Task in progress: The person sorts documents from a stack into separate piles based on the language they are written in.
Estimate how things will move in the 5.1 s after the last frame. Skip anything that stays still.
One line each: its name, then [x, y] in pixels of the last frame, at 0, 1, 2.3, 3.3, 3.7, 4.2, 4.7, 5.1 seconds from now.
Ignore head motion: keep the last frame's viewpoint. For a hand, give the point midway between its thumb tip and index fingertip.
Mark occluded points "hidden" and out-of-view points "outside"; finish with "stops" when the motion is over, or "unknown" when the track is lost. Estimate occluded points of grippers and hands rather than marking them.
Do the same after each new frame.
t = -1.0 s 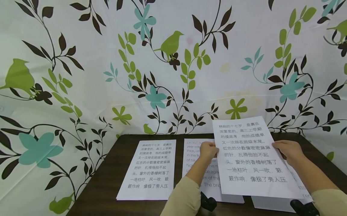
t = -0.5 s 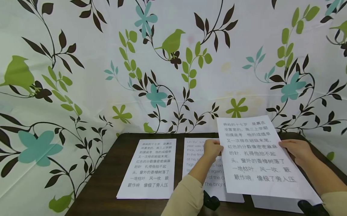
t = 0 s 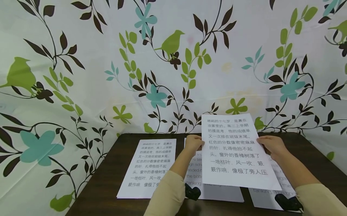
white sheet with Chinese text: [233, 148] [194, 149] [161, 157] [152, 160] [152, 163] stops
left hand: [204, 142] [167, 144] [136, 150] [128, 158] [127, 160] [127, 159] [127, 154] [144, 147]
right hand: [259, 141] [217, 142] [183, 150] [173, 159] [173, 161] [173, 162] [174, 162] [181, 155]

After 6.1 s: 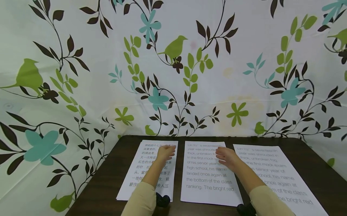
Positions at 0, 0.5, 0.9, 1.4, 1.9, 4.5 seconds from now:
white sheet with English text: [208, 170] [208, 170] [208, 170] [208, 170] [208, 169] [239, 159]
left hand: [172, 148] [179, 155] [180, 159] [183, 160] [183, 157] [210, 155]
right hand: [217, 151] [228, 155] [232, 158] [233, 158] [232, 155] [268, 158]

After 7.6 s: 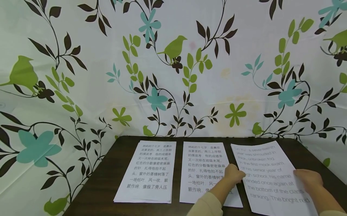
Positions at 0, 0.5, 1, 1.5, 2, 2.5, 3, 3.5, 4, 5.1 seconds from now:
left hand: [243, 178] [241, 175] [227, 161] [216, 155] [204, 150] [191, 149] [183, 154] [180, 159] [181, 162] [183, 170]

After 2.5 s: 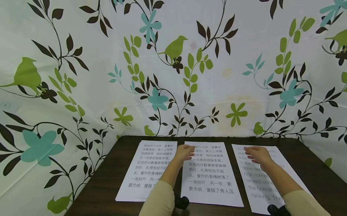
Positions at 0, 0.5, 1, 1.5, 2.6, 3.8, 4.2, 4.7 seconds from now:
white sheet with Chinese text: [208, 170] [208, 170] [208, 170] [208, 170] [208, 170] [204, 164] [198, 158] [185, 156]
left hand: [192, 149] [184, 153] [181, 158] [182, 161] [184, 169] [179, 164] [172, 160] [158, 159]
right hand: [248, 150] [237, 155] [231, 162] [231, 163] [231, 168] [230, 167] [223, 161] [209, 159]

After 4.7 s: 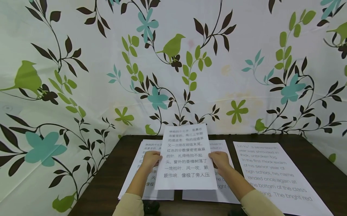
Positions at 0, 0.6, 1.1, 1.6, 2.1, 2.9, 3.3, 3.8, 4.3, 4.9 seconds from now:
white sheet with Chinese text: [186, 155] [169, 155] [161, 156] [154, 161] [154, 164] [153, 168] stops
left hand: [159, 157] [142, 158] [133, 159] [128, 163] [128, 167] [128, 171] [127, 168] [126, 162] [135, 156] [155, 153]
right hand: [210, 157] [192, 156] [182, 157] [175, 163] [175, 167] [175, 173] [175, 173] [180, 169] [200, 159] [225, 156]

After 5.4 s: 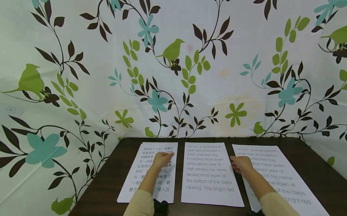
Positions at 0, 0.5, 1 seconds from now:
left hand: [169, 157] [177, 161] [183, 164]

